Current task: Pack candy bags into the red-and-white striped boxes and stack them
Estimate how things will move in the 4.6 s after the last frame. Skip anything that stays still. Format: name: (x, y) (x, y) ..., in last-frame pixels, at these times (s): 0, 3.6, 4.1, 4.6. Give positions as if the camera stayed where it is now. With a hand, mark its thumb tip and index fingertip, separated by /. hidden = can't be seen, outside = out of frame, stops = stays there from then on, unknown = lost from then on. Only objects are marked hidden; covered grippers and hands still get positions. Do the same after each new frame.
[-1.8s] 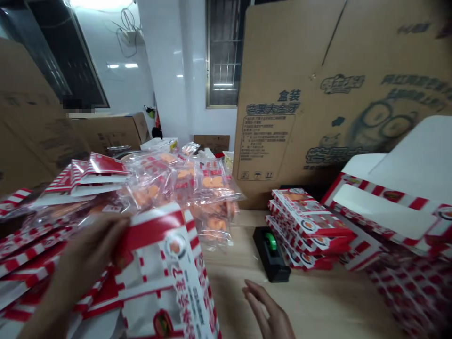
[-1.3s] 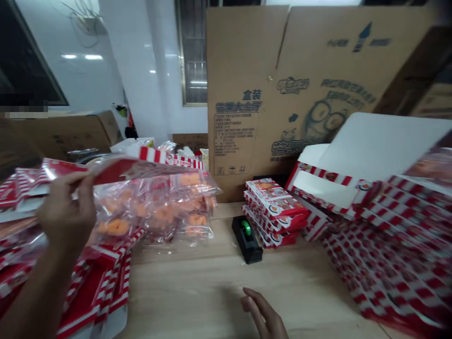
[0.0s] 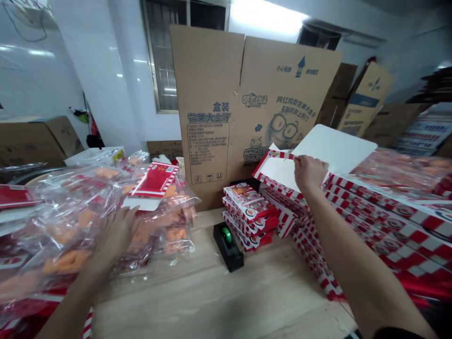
open display carton with white lid: (300, 169) (263, 182) stops

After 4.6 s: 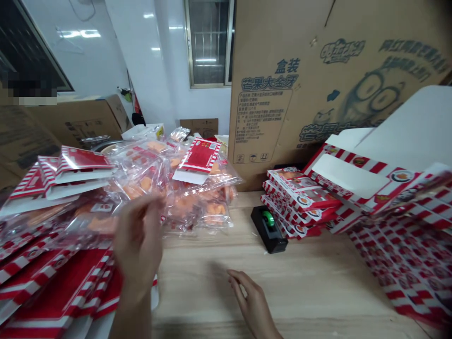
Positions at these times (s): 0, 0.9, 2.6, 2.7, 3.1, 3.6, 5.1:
flat red-and-white candy box: (198, 160) (178, 184) (211, 285) stops
clear bag of orange candy: hidden hidden (218, 186) (218, 189) (210, 223) (194, 224) (215, 285)
clear bag of orange candy: hidden hidden hidden hidden (217, 181) (235, 192) (216, 181)
left hand: (155, 207)/(157, 193) (134, 187)/(136, 186) (206, 188)/(198, 180) (207, 191)/(196, 181) (194, 221)/(193, 215) (175, 231)/(178, 228) (182, 267)/(191, 267)
right hand: (232, 279)/(224, 274) (250, 253)/(245, 243) (234, 174)/(231, 177) (231, 179)/(229, 182) (235, 185)/(233, 189) (250, 221)/(250, 210) (185, 298)/(177, 281)

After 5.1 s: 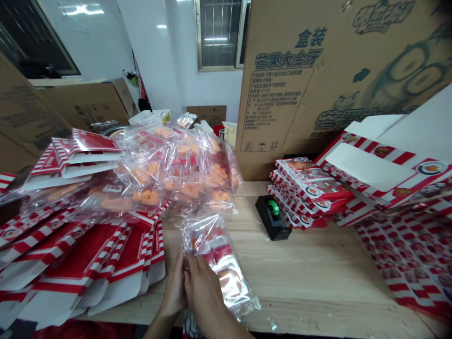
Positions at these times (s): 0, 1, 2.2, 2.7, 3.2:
clear bag of orange candy: (218, 264) (216, 257) hidden (220, 159) (219, 159)
right hand: (190, 272)/(182, 258) (230, 257)/(226, 245) unknown

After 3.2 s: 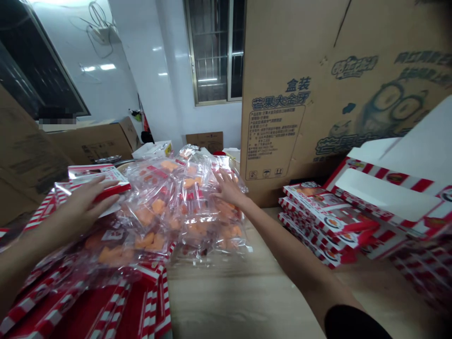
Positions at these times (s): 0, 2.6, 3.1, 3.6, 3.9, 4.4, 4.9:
open display carton with white lid: (395, 184) hidden hidden outside stops
bunch of filled striped candy boxes: (326, 215) (326, 215) (353, 235) (396, 267) (378, 290) (216, 275) (245, 268)

